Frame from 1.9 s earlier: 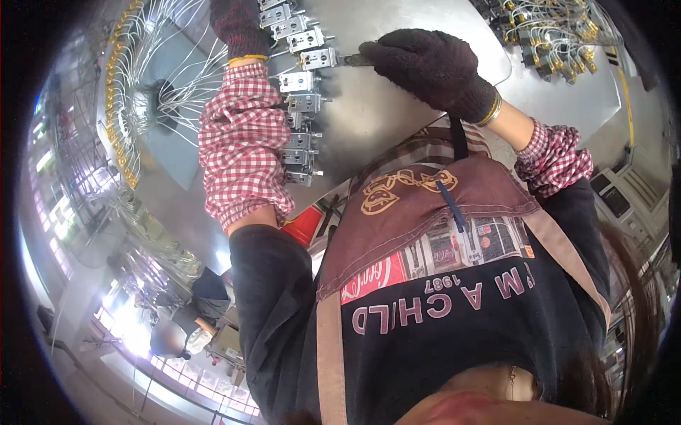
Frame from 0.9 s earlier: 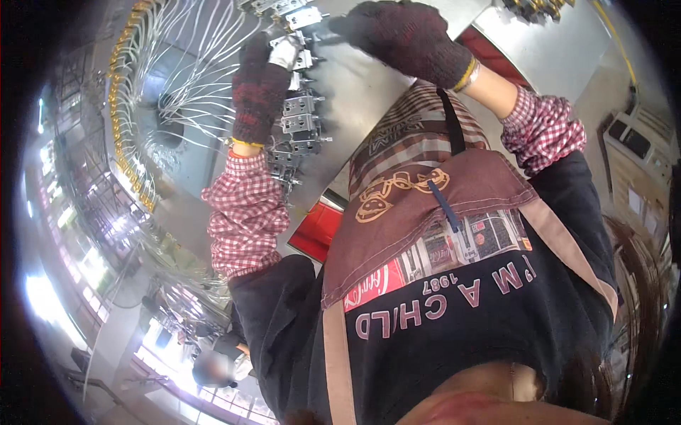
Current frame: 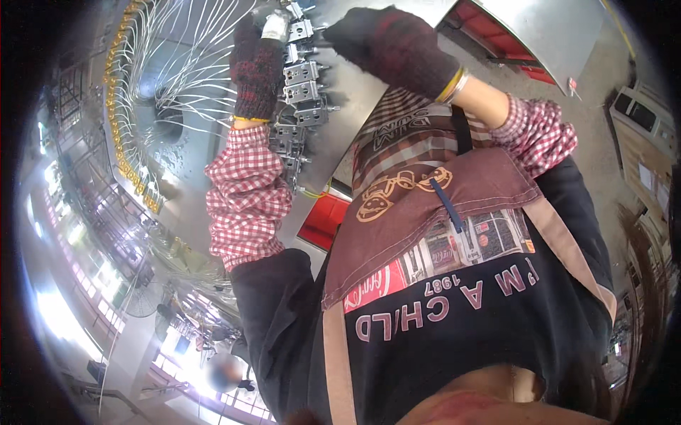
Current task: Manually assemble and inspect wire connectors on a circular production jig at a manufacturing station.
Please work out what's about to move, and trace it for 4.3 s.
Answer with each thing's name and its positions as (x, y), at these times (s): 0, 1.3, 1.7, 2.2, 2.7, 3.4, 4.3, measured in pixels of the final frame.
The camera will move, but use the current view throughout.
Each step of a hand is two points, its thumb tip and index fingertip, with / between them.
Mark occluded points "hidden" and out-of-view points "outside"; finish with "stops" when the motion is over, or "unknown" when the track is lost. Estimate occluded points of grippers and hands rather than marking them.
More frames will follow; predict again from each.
small metal hand tool: (322, 45) (343, 69) (353, 92) (342, 104) (361, 24) (363, 15) (360, 67)
bunch of wired metal thermostats: (299, 74) (309, 58) (314, 56) (315, 62) (334, 17) (326, 12) (327, 16)
left hand: (271, 20)/(267, 15) (292, 3)/(286, 0) (296, 6)/outside (292, 110)/(258, 91) (314, 35)/(313, 11) (320, 28)/(321, 11) (303, 20)/(300, 9)
right hand: (350, 47)/(337, 37) (367, 78)/(352, 62) (380, 99)/(362, 88) (378, 108)/(354, 91) (387, 36)/(372, 17) (392, 23)/(378, 9) (383, 78)/(373, 57)

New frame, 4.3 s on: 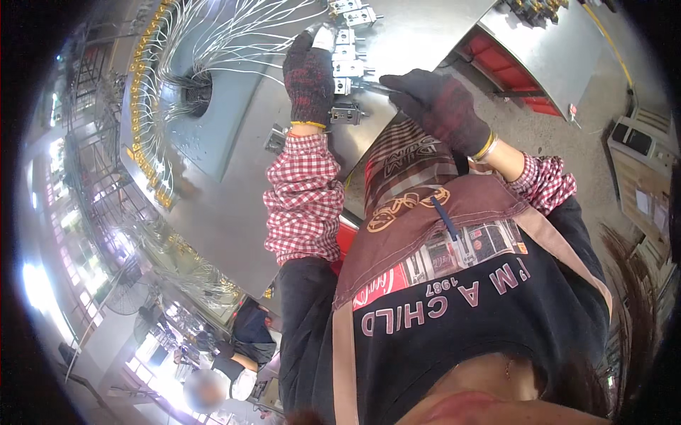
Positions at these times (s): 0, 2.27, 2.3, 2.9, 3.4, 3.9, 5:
small metal hand tool: (375, 88) (273, 151) (269, 155) (219, 138) hidden hidden (277, 28)
bunch of wired metal thermostats: (346, 37) (166, 46) stops
bunch of wired metal thermostats: (147, 165) (280, 239) (283, 240) (247, 240) (238, 205) (316, 112) (273, 84)
left hand: (326, 39)/(323, 28) (233, 136)/(241, 131) (235, 135)/(240, 131) (203, 145)/(204, 133) (153, 102)/(152, 99) (243, 117)/(245, 115) (255, 82)/(224, 80)
right hand: (394, 100)/(387, 80) (276, 167)/(284, 151) (275, 169)/(282, 155) (250, 162)/(235, 170) (216, 76)/(212, 83) (231, 57)/(228, 44) (296, 50)/(288, 44)

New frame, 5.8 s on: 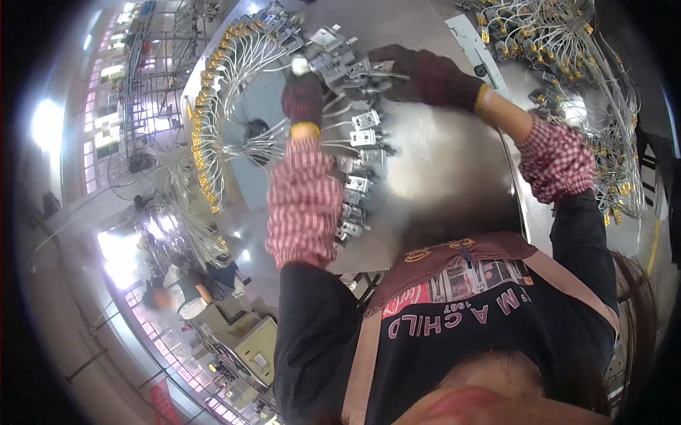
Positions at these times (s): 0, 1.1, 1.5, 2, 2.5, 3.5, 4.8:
small metal hand tool: (385, 74) (411, 67) (411, 66) (412, 68) (423, 90) (386, 72) (407, 97)
bunch of wired metal thermostats: (361, 125) (384, 139) (385, 139) (384, 143) (385, 144) (381, 141) (383, 152)
left hand: (307, 78)/(299, 79) (346, 79)/(348, 66) (348, 77)/(351, 65) (344, 82)/(347, 70) (347, 81)/(350, 69) (353, 96)/(322, 69) (347, 88)/(330, 71)
right hand: (387, 93)/(371, 57) (436, 76)/(421, 59) (435, 74)/(426, 64) (434, 73)/(430, 65) (446, 99)/(432, 82) (404, 83)/(393, 69) (420, 105)/(402, 86)

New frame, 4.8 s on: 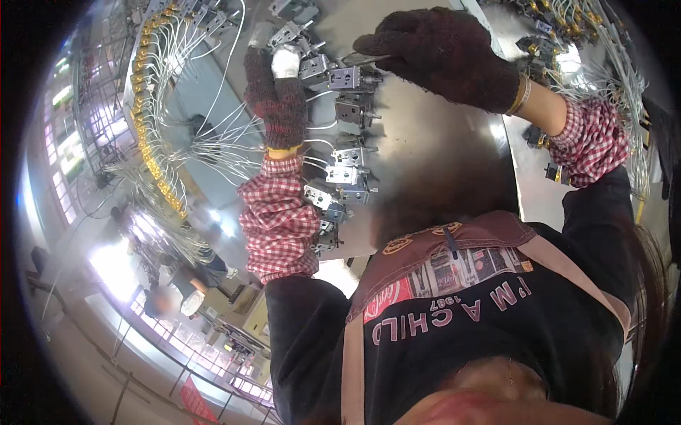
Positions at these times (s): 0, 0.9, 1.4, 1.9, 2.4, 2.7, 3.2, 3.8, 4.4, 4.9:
small metal hand tool: (369, 60) (400, 91) (408, 106) (406, 115) (400, 114) (398, 115) (391, 156) (378, 160) (384, 168) (390, 141)
bunch of wired metal thermostats: (346, 127) (343, 142) (340, 135) (342, 141) (344, 139) (343, 146) (343, 152) (336, 142) (333, 125) (336, 109)
left hand: (290, 57)/(266, 39) (277, 65)/(270, 50) (279, 57)/(267, 40) (282, 44)/(278, 21) (300, 50)/(274, 32) (277, 50)/(272, 26) (271, 50)/(272, 25) (277, 44)/(268, 22) (277, 32)/(269, 12) (260, 5)/outside
right hand: (388, 68)/(362, 46) (427, 94)/(404, 71) (418, 129)/(402, 103) (422, 134)/(420, 110) (418, 128)/(414, 105) (419, 126)/(419, 119) (419, 167)/(402, 142) (403, 177)/(389, 156) (401, 181)/(393, 163) (398, 143)/(397, 122)

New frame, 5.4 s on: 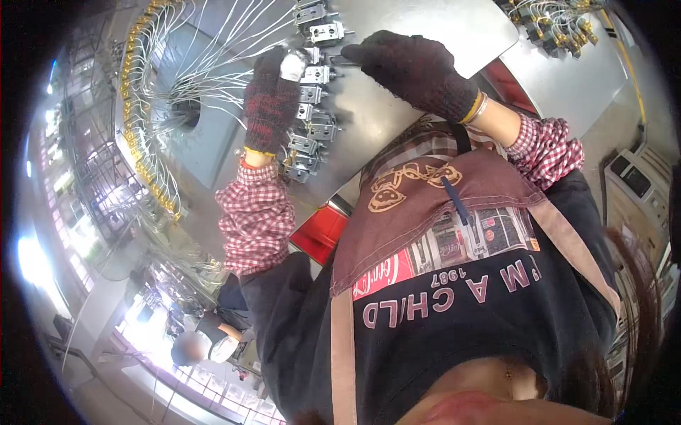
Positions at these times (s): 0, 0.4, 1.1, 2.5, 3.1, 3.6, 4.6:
small metal hand tool: (345, 61) (360, 49) (356, 66) (377, 28) (377, 32) (384, 57) (396, 63)
bunch of wired metal thermostats: (314, 72) (316, 68) (322, 48) (340, 19) (337, 10) (354, 8) (369, 2)
left hand: (303, 66)/(294, 42) (306, 54)/(297, 35) (299, 24)/(288, 6) (331, 46)/(315, 25) (315, 45)/(309, 23) (333, 6)/outside (355, 11)/outside
right hand: (366, 69)/(344, 52) (378, 57)/(368, 41) (383, 73)/(367, 53) (405, 45)/(384, 21) (403, 46)/(390, 27) (403, 63)/(395, 45) (412, 74)/(407, 59)

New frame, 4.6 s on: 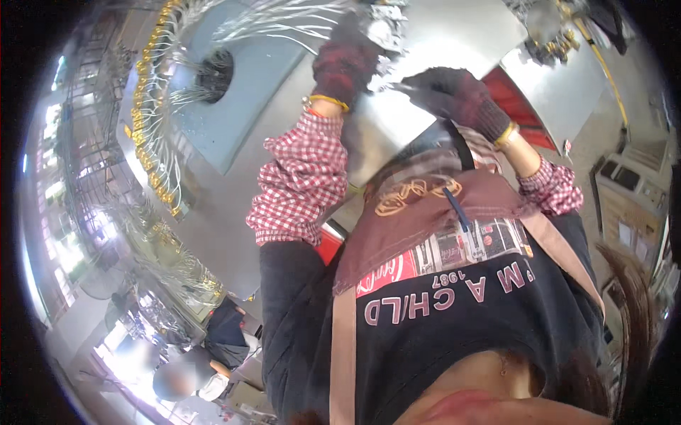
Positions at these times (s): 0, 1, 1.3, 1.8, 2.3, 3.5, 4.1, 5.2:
small metal hand tool: (402, 88) hidden hidden hidden hidden outside outside outside
bunch of wired metal thermostats: (383, 32) outside outside stops
bunch of wired metal thermostats: (152, 172) (168, 203) (236, 243) (238, 239) (228, 228) (321, 59) (334, 15) (352, 8)
left hand: (370, 39)/(355, 19) (227, 132)/(216, 131) (232, 143)/(217, 135) (221, 160)/(221, 154) (204, 119)/(212, 122) (254, 185)/(247, 166) (242, 20)/(234, 26) outside
right hand: (417, 97)/(411, 86) (226, 34)/(213, 24) (262, 114)/(254, 106) (244, 214)/(258, 195) (229, 189)/(229, 186) outside outside outside

